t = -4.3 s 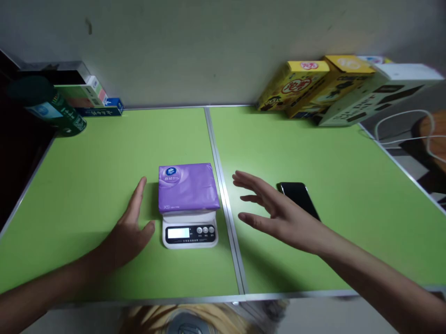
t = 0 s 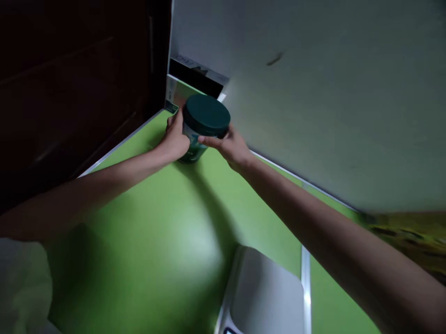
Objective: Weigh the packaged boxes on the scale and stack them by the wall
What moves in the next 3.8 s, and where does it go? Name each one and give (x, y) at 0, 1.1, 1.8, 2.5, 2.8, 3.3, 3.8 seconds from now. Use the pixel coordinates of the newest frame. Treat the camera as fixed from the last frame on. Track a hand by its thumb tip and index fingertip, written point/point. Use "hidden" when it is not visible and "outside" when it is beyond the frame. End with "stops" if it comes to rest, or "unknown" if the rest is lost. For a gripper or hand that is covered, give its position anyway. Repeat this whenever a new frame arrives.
dark green lidded tub: (202, 128) hidden hidden hidden hidden outside outside
right hand: (191, 136)/(203, 111) outside outside/(387, 310) unknown

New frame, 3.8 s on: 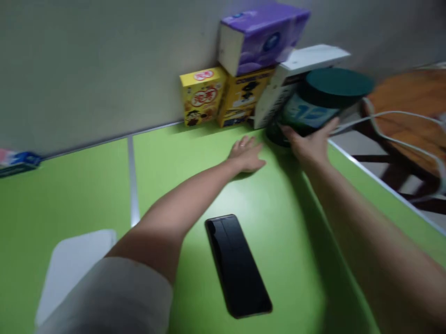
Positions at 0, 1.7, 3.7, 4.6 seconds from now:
dark green lidded tub: (317, 108) hidden (309, 112) (309, 112)
black and silver R&O box: hidden outside (135, 250) (264, 107)
left hand: (264, 165)/(260, 144) outside (94, 266)/(98, 237) (232, 120)/(227, 100)
right hand: (280, 127)/(329, 109) outside (175, 278)/(168, 239) (310, 120)/(330, 84)

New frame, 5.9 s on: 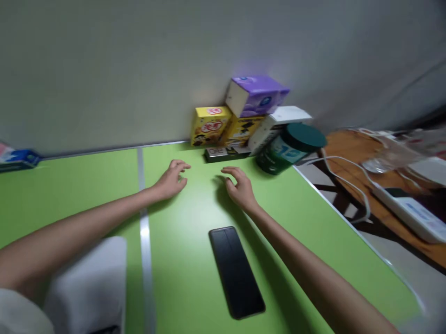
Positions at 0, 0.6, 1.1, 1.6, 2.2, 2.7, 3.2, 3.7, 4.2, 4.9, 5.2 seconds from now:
black and silver R&O box: (227, 154) (227, 154) (227, 154) (227, 154) (227, 154) (227, 154) (227, 154) (227, 154) (227, 154) (233, 141) (236, 140)
light green toothpaste box: hidden outside outside (26, 229) (78, 283) (83, 279) (116, 256) (225, 173) (232, 165) (226, 158) (226, 155)
left hand: (186, 179)/(191, 169) (27, 189)/(28, 175) unknown
right hand: (227, 179)/(219, 173) (42, 185)/(42, 174) (3, 162)/outside (78, 247)/(84, 204) (128, 296)/(131, 248) (126, 294)/(116, 248) (170, 264)/(168, 226) (250, 175)/(249, 168) (245, 172)/(248, 157) (233, 163)/(230, 157) (235, 158)/(230, 152)

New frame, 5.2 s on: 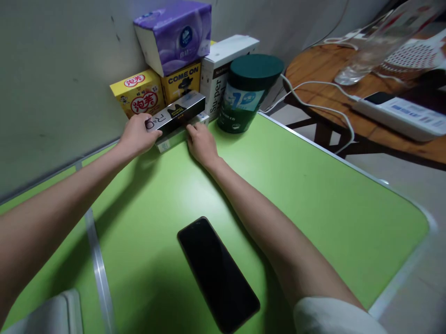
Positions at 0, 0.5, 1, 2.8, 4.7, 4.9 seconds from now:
black and silver R&O box: (176, 114) (182, 118) (178, 119) (181, 124) stops
pink toothpaste box: hidden hidden hidden outside (153, 149) (173, 107)
left hand: (161, 134)/(156, 132) (168, 134)/(163, 116) (161, 140)/(148, 118) outside (121, 190)/(121, 159) (154, 138)/(153, 118)
right hand: (187, 135)/(180, 130) (199, 134)/(198, 114) (198, 135)/(199, 115) outside (195, 136)/(196, 136) unknown

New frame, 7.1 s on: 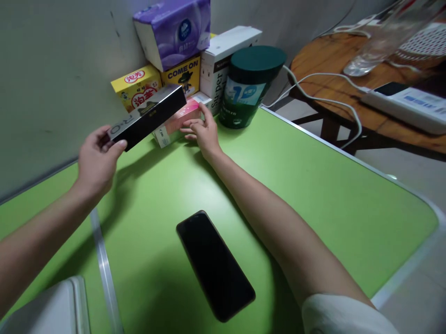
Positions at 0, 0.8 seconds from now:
black and silver R&O box: (148, 118) (178, 101)
left hand: (125, 143)/(114, 127) (167, 122)/(151, 108)

